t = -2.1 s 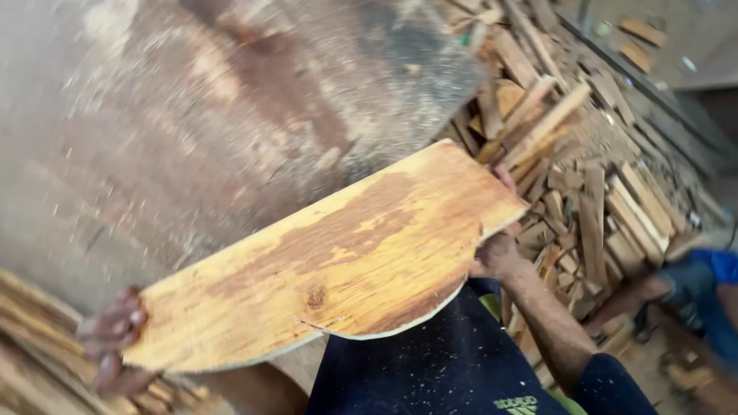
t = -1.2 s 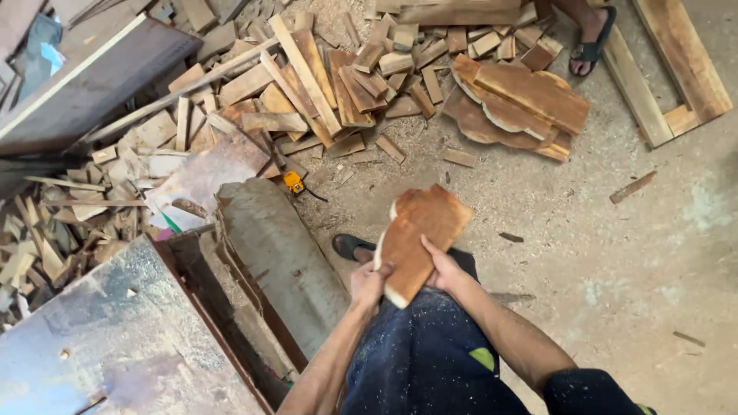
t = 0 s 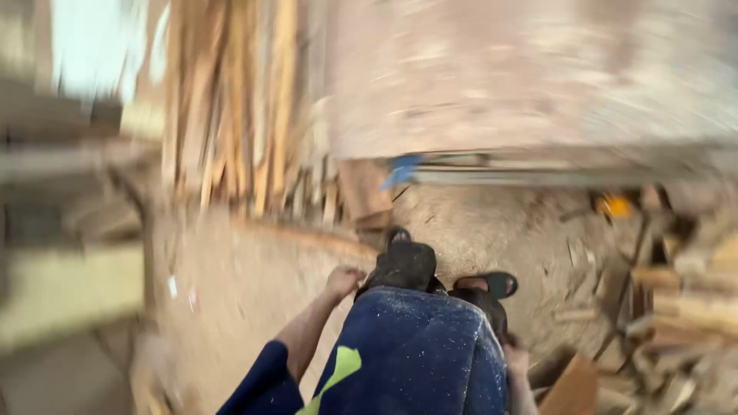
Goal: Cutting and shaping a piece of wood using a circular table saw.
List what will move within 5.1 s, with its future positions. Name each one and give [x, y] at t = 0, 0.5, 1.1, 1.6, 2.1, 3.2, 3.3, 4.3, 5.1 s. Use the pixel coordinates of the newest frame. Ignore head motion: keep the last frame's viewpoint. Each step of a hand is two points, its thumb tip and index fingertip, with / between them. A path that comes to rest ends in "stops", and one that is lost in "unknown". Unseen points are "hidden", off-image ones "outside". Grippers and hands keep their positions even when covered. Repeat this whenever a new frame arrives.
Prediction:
wide brown wooden plank with a knot: [364, 190] [364, 190] [376, 189] [342, 261] [376, 239] [552, 147] [551, 146] [545, 131] [547, 118]
left hand: [365, 275]/[365, 278] [362, 313]/[365, 318] [337, 246]/[345, 245] [314, 312]/[318, 308] outside/[351, 366] [523, 303]/[489, 236] [527, 295]/[493, 230] [511, 281]/[491, 223] [515, 275]/[495, 215]
right hand: [500, 334]/[504, 330] [416, 249]/[419, 226] [413, 243]/[418, 217] [361, 231]/[362, 205] [419, 312]/[415, 303] [604, 307]/[603, 233] [612, 297]/[608, 226] [612, 285]/[607, 220] [619, 274]/[609, 213]

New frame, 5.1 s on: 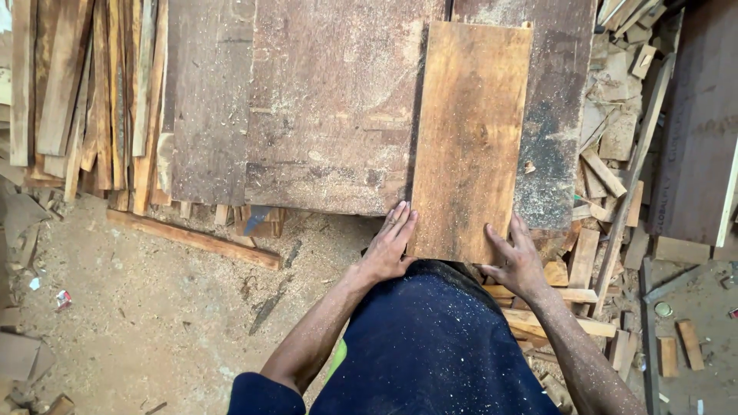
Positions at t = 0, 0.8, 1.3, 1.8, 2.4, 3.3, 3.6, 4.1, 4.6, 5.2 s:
wide brown wooden plank with a knot: [469, 142] [469, 118] [467, 116] [468, 116] [427, 191] [324, 188] [327, 178] [409, 204] [400, 205] [408, 212]
left hand: [414, 259]/[412, 211] [413, 235]/[414, 187] [414, 226]/[412, 177] [418, 227]/[413, 179] [362, 238]/[354, 216] [332, 227]/[286, 222] [312, 209]/[308, 222] [366, 246]/[364, 261] [374, 265]/[367, 270] [380, 261]/[367, 274]
right hand: [480, 270]/[486, 228] [479, 245]/[487, 201] [479, 235]/[488, 193] [482, 236]/[490, 193] [394, 340]/[381, 313] [411, 276]/[411, 249] [406, 241]/[414, 228] [425, 277]/[429, 277] [436, 270]/[434, 289] [444, 266]/[446, 283]

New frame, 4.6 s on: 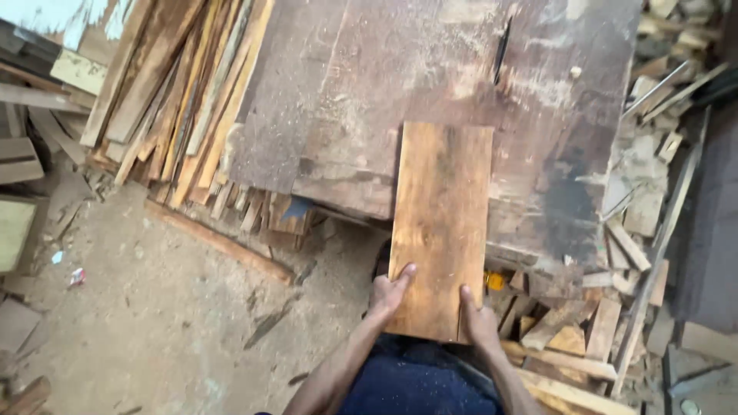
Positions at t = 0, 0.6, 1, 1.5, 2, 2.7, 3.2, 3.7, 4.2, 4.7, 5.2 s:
wide brown wooden plank with a knot: [441, 231] [446, 238] [470, 214] [433, 218] [405, 189] [416, 162] [423, 160] [427, 154] stops
left hand: [413, 277]/[404, 285] [418, 276]/[402, 290] [412, 283]/[409, 269] [399, 268]/[378, 256] [331, 264]/[342, 200] [330, 224]/[355, 167] [333, 215]/[359, 162] [337, 212]/[362, 158] [342, 206]/[365, 152] stops
right hand: [467, 297]/[463, 319] [475, 295]/[474, 316] [476, 305]/[471, 305] [448, 281]/[442, 311] [357, 298]/[401, 243] [349, 252]/[393, 209] [350, 243]/[393, 205] [351, 240]/[396, 202] [358, 233]/[400, 195] [351, 236]/[397, 199] [351, 235]/[394, 197]

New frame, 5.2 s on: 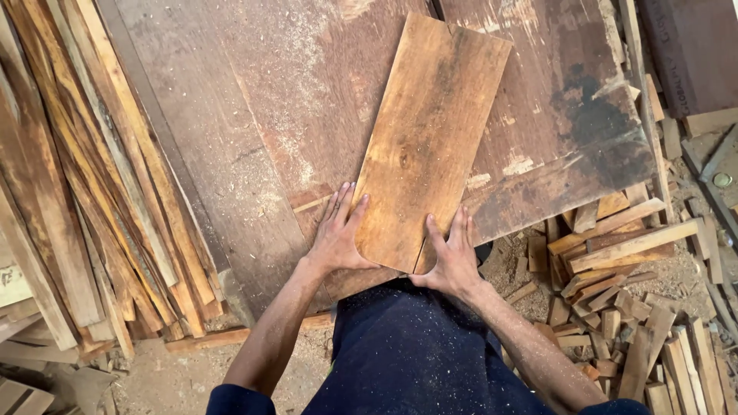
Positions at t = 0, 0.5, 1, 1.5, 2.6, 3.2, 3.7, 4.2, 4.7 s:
wide brown wooden plank with a knot: [430, 143] [426, 121] [421, 113] [416, 110] [408, 65] [402, 104] [407, 104] [413, 115] [418, 123]
left hand: [383, 266]/[365, 194] [380, 248]/[361, 174] [378, 239]/[358, 164] [374, 233]/[354, 157] [367, 189]/[349, 111] [368, 222]/[352, 149] [382, 234]/[361, 162] [389, 242]/[372, 172] [393, 254]/[375, 186]
right hand: [414, 281]/[431, 214] [407, 263]/[426, 193] [410, 253]/[424, 181] [407, 247]/[422, 177] [399, 201]/[415, 128] [402, 234]/[418, 172] [414, 245]/[422, 181] [420, 254]/[432, 186] [429, 267]/[433, 203]

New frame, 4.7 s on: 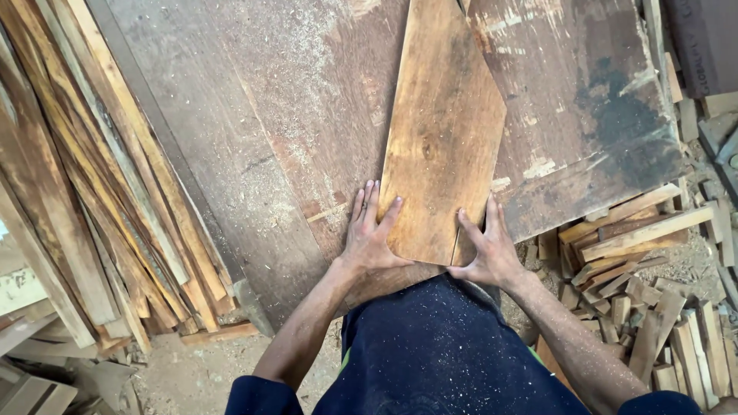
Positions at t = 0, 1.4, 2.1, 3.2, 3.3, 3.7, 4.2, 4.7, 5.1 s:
wide brown wooden plank with a knot: [442, 129] [439, 97] [438, 79] [433, 67] [434, 62] [430, 56] [426, 44] [421, 29] [435, 88]
left hand: [417, 264]/[399, 196] [433, 229]/[402, 161] [430, 218]/[400, 147] [426, 201]/[394, 129] [426, 200]/[395, 128] [424, 195]/[392, 121] [422, 184]/[389, 110] [415, 171]/[383, 96] [426, 224]/[402, 157]
right hand: [452, 274]/[458, 211] [468, 233]/[467, 168] [460, 218]/[477, 172] [457, 200]/[473, 154] [456, 198]/[472, 153] [452, 193]/[468, 144] [451, 183]/[467, 133] [446, 168]/[460, 119] [457, 223]/[475, 183]

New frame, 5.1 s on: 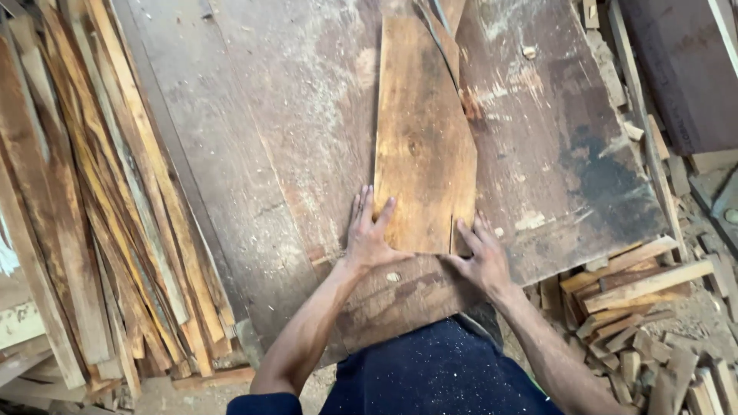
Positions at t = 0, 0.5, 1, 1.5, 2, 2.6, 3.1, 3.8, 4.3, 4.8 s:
wide brown wooden plank with a knot: [422, 138] [432, 156] [442, 173] [436, 155] [438, 139] [439, 137] [443, 148] [444, 129] [480, 201] [515, 216]
left hand: [415, 259]/[393, 197] [435, 282]/[409, 224] [446, 291]/[422, 236] [446, 283]/[423, 226] [446, 263]/[423, 210] [466, 255]/[436, 201] [480, 265]/[448, 219] [482, 245]/[448, 196] [537, 309]/[509, 260] [436, 236]/[394, 168]
right hand: [444, 259]/[460, 222] [462, 278]/[476, 239] [475, 289]/[486, 250] [474, 280]/[483, 240] [473, 258]/[484, 217] [493, 247]/[496, 204] [509, 252]/[510, 211] [506, 235]/[507, 188] [568, 245]/[560, 231] [553, 314]/[555, 302]

